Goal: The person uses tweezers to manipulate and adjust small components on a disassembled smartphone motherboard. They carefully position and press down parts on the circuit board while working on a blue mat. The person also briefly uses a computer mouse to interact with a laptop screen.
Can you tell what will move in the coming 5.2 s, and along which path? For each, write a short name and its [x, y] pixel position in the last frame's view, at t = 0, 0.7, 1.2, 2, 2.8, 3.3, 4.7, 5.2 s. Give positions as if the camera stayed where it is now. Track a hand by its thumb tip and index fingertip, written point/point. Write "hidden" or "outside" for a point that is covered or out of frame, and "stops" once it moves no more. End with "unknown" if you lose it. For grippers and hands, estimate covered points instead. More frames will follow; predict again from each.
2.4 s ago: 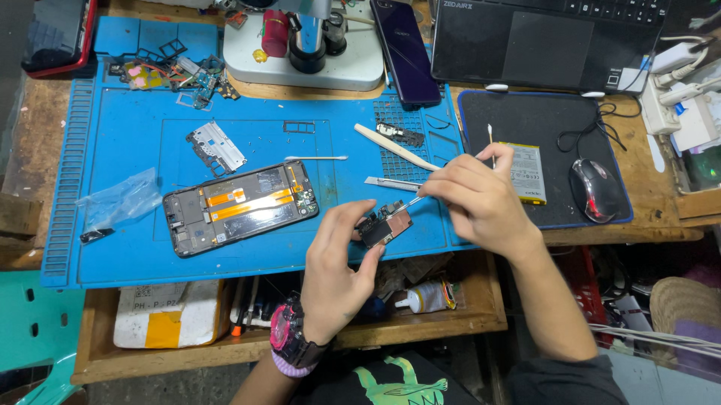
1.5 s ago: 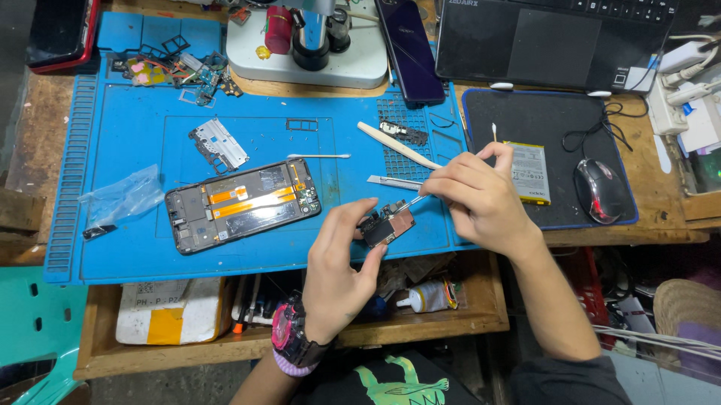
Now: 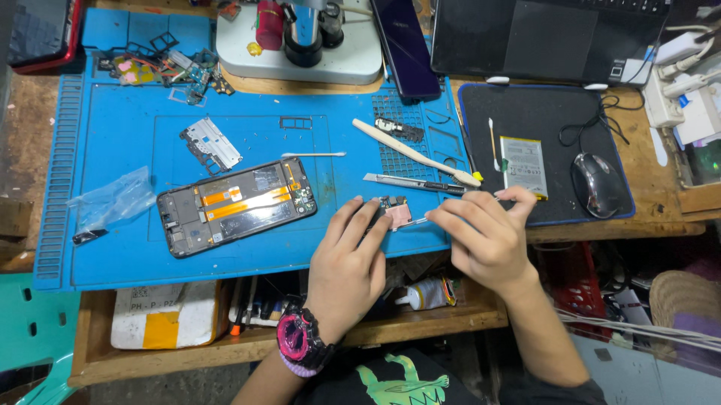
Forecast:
metal tweezers: [421, 220] [435, 216] [433, 217] [410, 224] [408, 231] [408, 231] [384, 203] [386, 203]
left hand: [376, 248]/[387, 214] [377, 248]/[387, 215] [378, 246]/[385, 201] [360, 263]/[371, 222] stops
right hand: [455, 222]/[435, 214] [471, 217]/[452, 211] [466, 218]/[447, 214] [443, 241]/[424, 222] [441, 258]/[423, 231] [442, 257]/[425, 230] [412, 210]/[398, 204] [415, 211]/[401, 203]

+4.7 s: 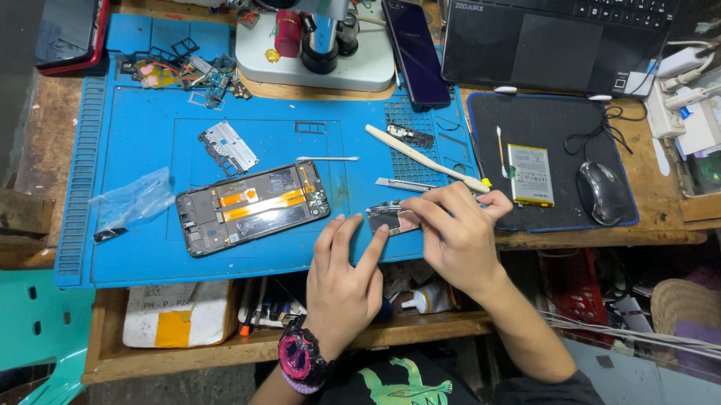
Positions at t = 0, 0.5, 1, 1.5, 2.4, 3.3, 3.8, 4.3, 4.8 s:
metal tweezers: [397, 208] [398, 208] [398, 213] [397, 211] [404, 209] [415, 207] [437, 207] [419, 229] [418, 226]
left hand: [372, 267]/[385, 228] [372, 267]/[384, 228] [371, 267]/[383, 228] [371, 267]/[383, 228] [369, 266]/[383, 227] [370, 267]/[383, 227] [370, 266]/[381, 229] [369, 261]/[370, 231] [368, 260]/[368, 231]
right hand: [423, 215]/[410, 209] [426, 216]/[413, 208] [421, 218]/[409, 212] [426, 217]/[410, 211] [433, 219]/[418, 210] [445, 217]/[429, 210] [457, 216]/[447, 208] [450, 239]/[434, 232] [445, 234]/[432, 226]

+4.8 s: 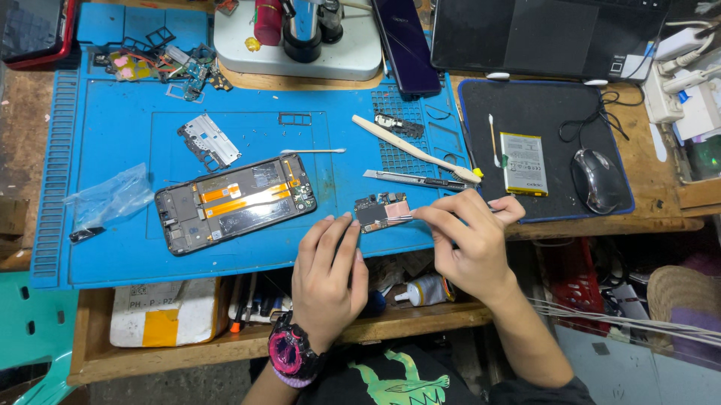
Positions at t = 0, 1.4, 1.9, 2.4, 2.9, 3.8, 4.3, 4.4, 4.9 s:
metal tweezers: [407, 217] [390, 224] [408, 218] [405, 224] [406, 226] [411, 223] [411, 222] [414, 221] [446, 221]
right hand: [435, 225]/[421, 216] [424, 230]/[403, 224] [442, 224]/[425, 220] [443, 233]/[421, 222] [442, 235]/[421, 223] [444, 232]/[424, 227] [437, 238]/[422, 226] [433, 233]/[423, 223] [457, 231]/[458, 221]

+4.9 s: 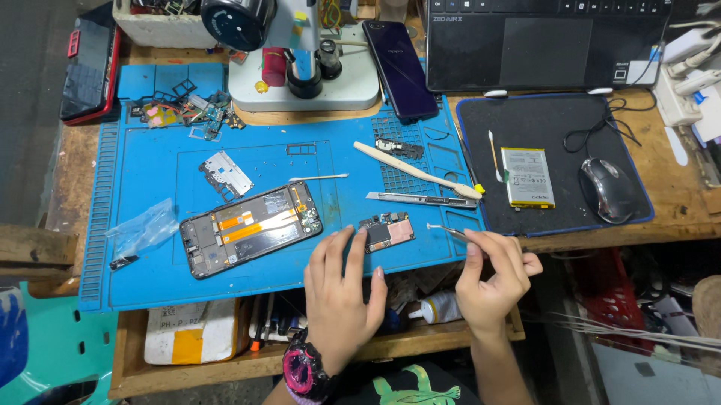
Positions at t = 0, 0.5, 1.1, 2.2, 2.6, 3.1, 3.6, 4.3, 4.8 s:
metal tweezers: [454, 233] [426, 231] [427, 225] [455, 236] [433, 236] [412, 236] [422, 230] [437, 234] [421, 237]
left hand: [376, 273]/[360, 233] [381, 273]/[377, 235] [381, 273]/[377, 234] [384, 252]/[369, 204] [382, 247]/[375, 216] [382, 247]/[374, 217] [384, 248]/[377, 218] [384, 250]/[382, 234] [375, 259]/[367, 244]
right hand: [466, 242]/[465, 232] [448, 246]/[434, 235] [447, 239]/[439, 228] [469, 245]/[470, 237] [450, 246]/[447, 238] [435, 249]/[425, 239] [436, 243]/[432, 234] [451, 243]/[452, 235] [439, 248]/[433, 239]

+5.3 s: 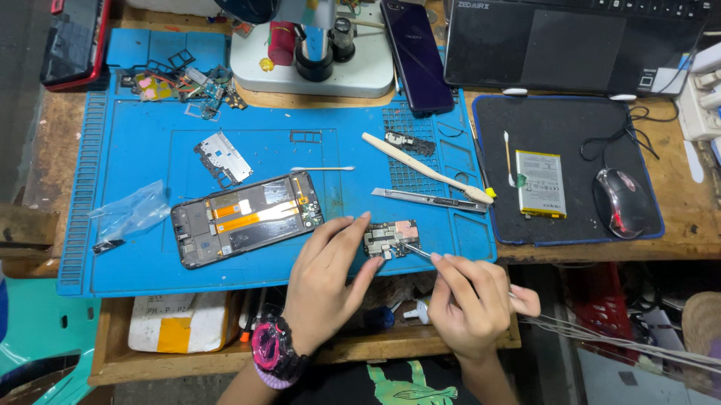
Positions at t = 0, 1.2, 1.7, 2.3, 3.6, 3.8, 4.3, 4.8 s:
metal tweezers: [422, 253] [426, 257] [435, 240] [441, 233] [423, 228] [421, 225] [420, 253] [419, 255]
left hand: [378, 261]/[367, 216] [378, 262]/[370, 227] [377, 261]/[370, 228] [378, 261]/[370, 228] [379, 260]/[370, 228] [380, 260]/[370, 227] [380, 262]/[378, 241] [378, 265]/[376, 255]
right hand: [445, 266]/[436, 257] [457, 269]/[444, 257] [463, 248]/[447, 247] [467, 240]/[455, 237] [444, 232]/[432, 231] [444, 231]/[433, 231] [445, 251]/[434, 251] [438, 259]/[434, 255]

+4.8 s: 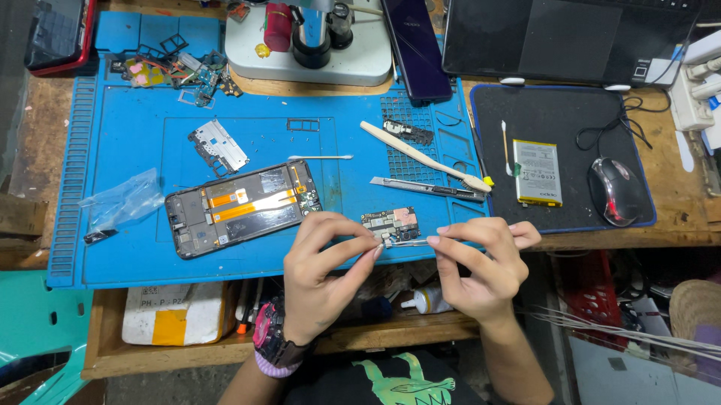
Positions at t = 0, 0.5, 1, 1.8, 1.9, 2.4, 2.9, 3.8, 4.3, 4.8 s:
metal tweezers: [417, 242] [417, 241] [417, 247] [428, 247] [431, 248] [418, 253] [417, 251] [417, 243] [426, 219] [420, 222]
left hand: [375, 252]/[374, 242] [373, 257]/[374, 245] [367, 257]/[365, 249] [367, 252]/[362, 247] [371, 254]/[364, 250] [377, 256]/[375, 245] [382, 254]/[380, 242] [380, 246]/[377, 230] [384, 254]/[360, 211] [384, 253]/[363, 215]
right hand: [435, 245]/[432, 241] [432, 246]/[432, 240] [425, 246]/[431, 238] [422, 251]/[440, 242] [428, 252]/[445, 243] [424, 258]/[437, 254] [430, 254]/[435, 253] [431, 246]/[433, 241] [439, 228]/[437, 220] [441, 241]/[430, 221]

